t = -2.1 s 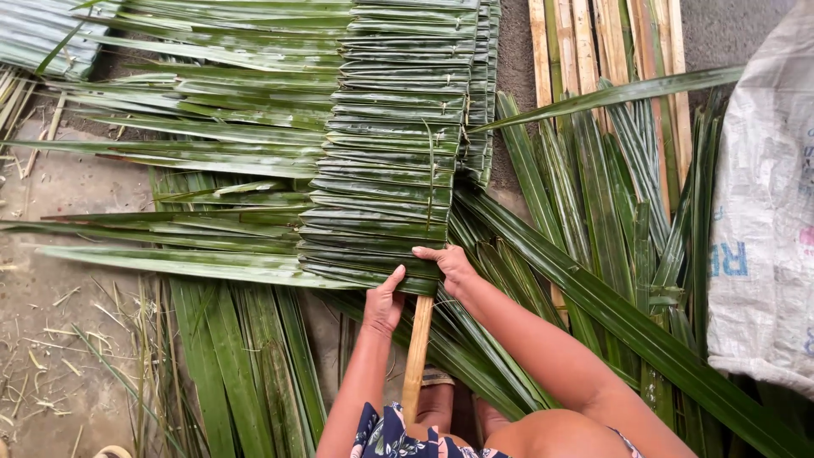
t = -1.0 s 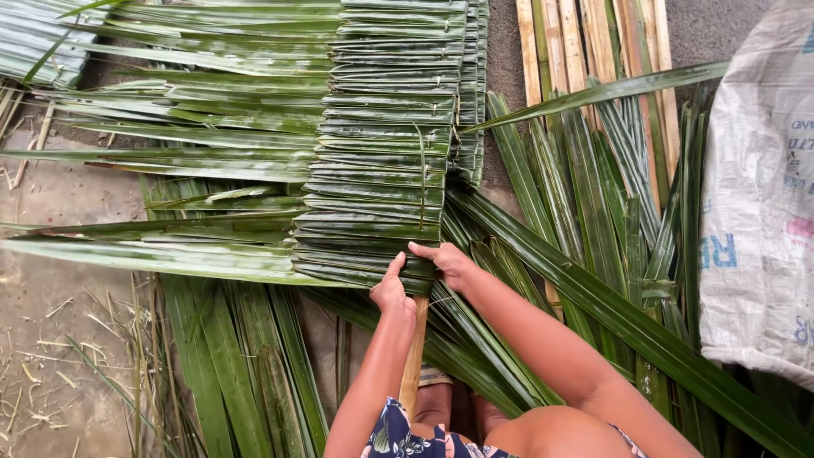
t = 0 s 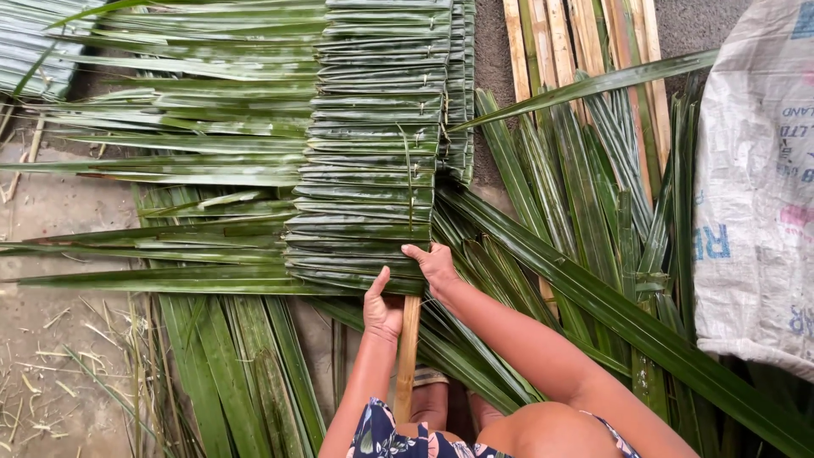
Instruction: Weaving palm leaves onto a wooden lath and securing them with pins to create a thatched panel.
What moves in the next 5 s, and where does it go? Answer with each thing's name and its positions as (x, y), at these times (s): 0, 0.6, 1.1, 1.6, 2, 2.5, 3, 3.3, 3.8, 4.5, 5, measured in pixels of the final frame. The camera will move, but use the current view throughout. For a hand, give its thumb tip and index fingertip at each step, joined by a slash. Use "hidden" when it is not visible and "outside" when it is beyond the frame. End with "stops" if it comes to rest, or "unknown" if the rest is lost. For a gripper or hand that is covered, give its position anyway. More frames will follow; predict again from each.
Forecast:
thin green stitching strip: (410, 178) (410, 178) (410, 178) (410, 178) (403, 171) (404, 175) (433, 175) (410, 233) (406, 249) (403, 252) (398, 255)
left hand: (386, 265)/(391, 262) (393, 256)/(390, 262) (398, 252)/(390, 261) stops
right hand: (404, 248)/(411, 246) (401, 249)/(410, 249) (401, 246)/(409, 246) (436, 162)/(435, 128) (396, 132)/(383, 114) (390, 136)/(385, 128) (435, 129)/(441, 132) (415, 233)/(418, 231) (404, 240)/(411, 240) (407, 240)/(409, 243) (413, 244)/(404, 243)

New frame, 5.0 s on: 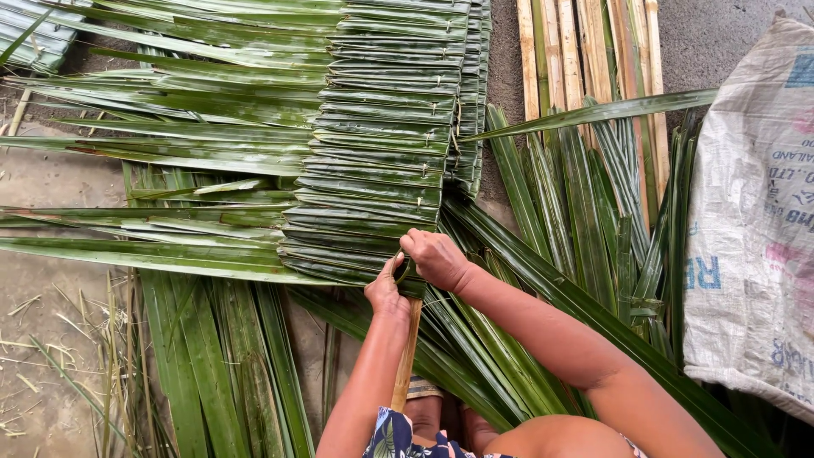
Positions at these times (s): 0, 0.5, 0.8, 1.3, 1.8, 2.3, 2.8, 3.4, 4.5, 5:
thatched palm panel on wooden lath: (378, 156) (379, 147) (377, 146) (387, 140) (389, 138) (392, 143) (388, 146) (389, 148) (381, 144) (381, 149)
thin green stitching strip: (403, 258) (407, 244) (401, 245) (398, 240) (395, 239) (396, 242) (401, 242) (399, 244) (407, 258) (403, 285)
left hand: (399, 254)/(393, 264) (401, 252)/(391, 264) (396, 253)/(384, 263) (393, 251)/(382, 256) (393, 251)/(380, 259) (394, 249)/(380, 257) (393, 251)/(378, 256) (390, 254)/(374, 257) (389, 251)/(381, 265) (384, 256)/(376, 253)
right hand: (419, 248)/(410, 247) (411, 246)/(413, 245) (433, 239)/(431, 229) (402, 247)/(406, 241) (411, 261)/(411, 257) (403, 248)/(404, 254) (399, 248)/(405, 255) (401, 257)/(412, 263) (409, 283)/(402, 281) (376, 339)/(371, 338)

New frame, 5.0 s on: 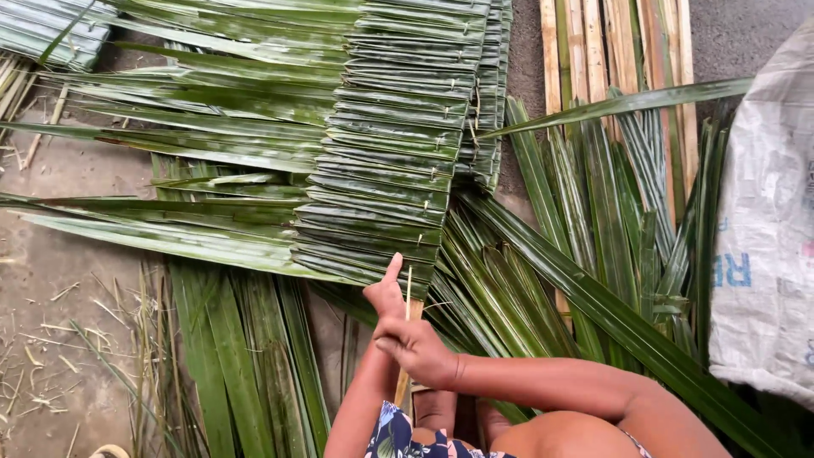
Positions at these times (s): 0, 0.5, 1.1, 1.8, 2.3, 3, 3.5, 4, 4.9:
thatched palm panel on wooden lath: (392, 151) (383, 154) (394, 145) (387, 148) (560, 149) stops
thin green stitching strip: (408, 295) (408, 304) (388, 214) (404, 205) (430, 202) stops
long dark green palm leaf: (638, 327) (638, 327) (638, 327) (638, 327) (638, 327) (638, 327) (718, 392) outside (763, 407)
left hand: (396, 259)/(387, 256) (390, 255)/(379, 254) (381, 249)/(378, 260) (382, 260)/(380, 268) (366, 297)/(372, 287) (335, 369)/(331, 334) (790, 423)/outside (618, 332)/(612, 315) (621, 257)/(612, 259)
right hand: (384, 345)/(378, 344) (381, 353)/(379, 358) (386, 227)/(392, 210) (377, 241)/(389, 218) (495, 244)/(504, 242) (598, 362)/(601, 361) (607, 313)/(621, 285) (802, 399)/(812, 376) (745, 417)/(768, 405)

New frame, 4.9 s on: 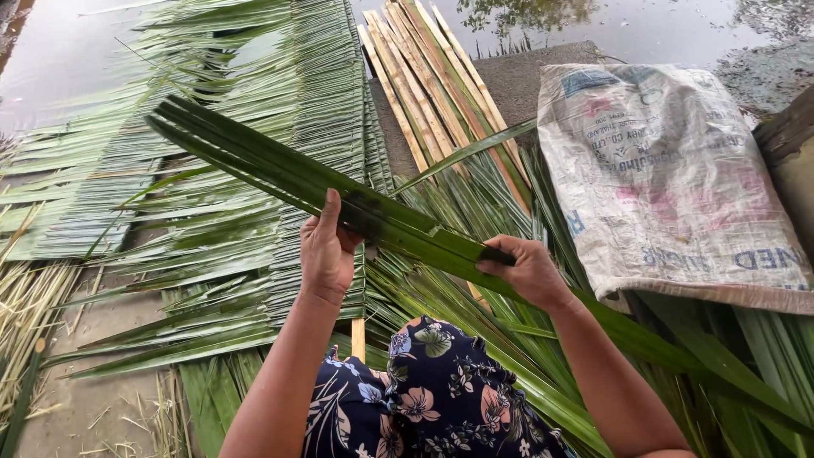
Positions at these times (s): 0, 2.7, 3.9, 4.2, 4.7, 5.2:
long dark green palm leaf: (490, 263) (554, 216) stops
green palm leaf: hidden hidden (488, 321) (464, 340) (479, 335) (497, 326)
green palm leaf: hidden hidden hidden hidden (529, 337) (509, 280)
left hand: (329, 196)/(340, 203) (366, 233)/(363, 215) (413, 274)/(415, 271) (402, 271)/(405, 271) (403, 289)/(402, 279) (445, 293)/(443, 286)
right hand: (475, 269)/(477, 256) outside (507, 321)/(494, 309) (469, 324)/(476, 316) (497, 303)/(499, 298) (478, 245)/(487, 243)

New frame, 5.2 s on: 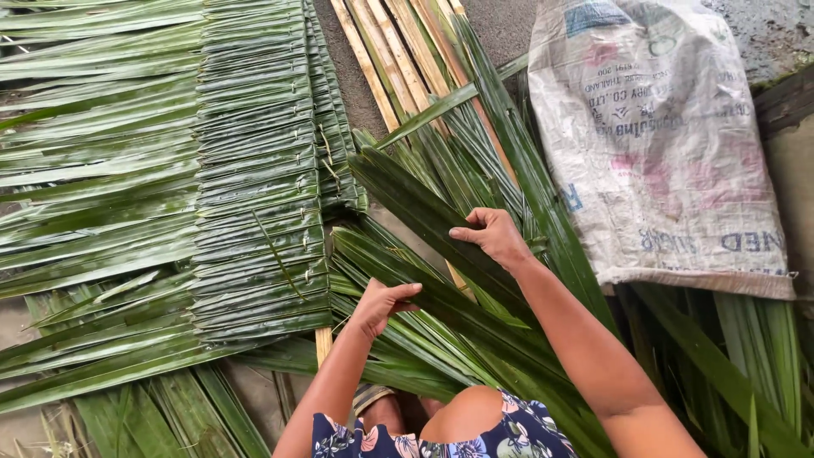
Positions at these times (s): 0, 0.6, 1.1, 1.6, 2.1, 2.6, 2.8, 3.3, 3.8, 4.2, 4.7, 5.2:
green palm leaf: (477, 324) (436, 305) (422, 301) (407, 297) (404, 293) (399, 296) (384, 309) (401, 321) (406, 346) (402, 348) (395, 308) (401, 306)
green palm leaf: (490, 274) (462, 276) (431, 283) (420, 283) (412, 282) (405, 285) (388, 291) (412, 298) (410, 327) (404, 327) (398, 288) (404, 288)
left hand: (418, 290)/(413, 278) (399, 272)/(393, 269) (400, 275)/(394, 275) (394, 274)/(381, 264) (388, 268)/(378, 259) (377, 267)/(365, 260) (338, 259)/(309, 299) (247, 360)/(241, 368) (284, 350)/(270, 353) (286, 342)/(277, 348) (311, 305)/(302, 310) (302, 309)/(301, 323)
right hand: (454, 232)/(464, 230) (437, 255)/(431, 248) (417, 266)/(418, 266) (410, 259)/(412, 261) (400, 265)/(405, 266) (395, 269)/(399, 269) (391, 309)/(385, 286) (361, 332)/(356, 316) (347, 345)/(353, 338) (347, 346)/(347, 339) (340, 312)/(337, 304) (346, 306)/(346, 300)

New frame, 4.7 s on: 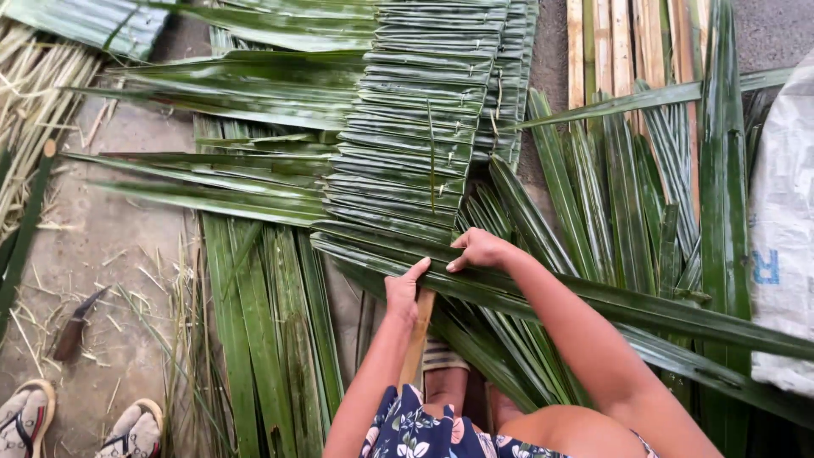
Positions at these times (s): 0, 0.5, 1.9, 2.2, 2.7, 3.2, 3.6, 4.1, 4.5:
green palm leaf: (509, 298) (510, 296) (510, 298) (511, 299) (509, 301) (511, 301) (509, 301) (536, 313) (538, 315)
green palm leaf: (521, 280) (522, 281) (523, 282) (524, 283) (522, 283) (524, 283) (522, 286) (546, 287) (547, 289)
left hand: (432, 256)/(418, 256) (413, 253)/(405, 265) (427, 247)/(418, 252) (425, 249)/(414, 250) stops
right hand: (449, 274)/(447, 264) (454, 269)/(455, 263) (451, 271)/(451, 263) (451, 271)/(450, 262) (451, 271)/(450, 263) (452, 270)/(451, 262) (454, 270)/(453, 261) (468, 283)/(468, 265) (466, 300)/(467, 268)

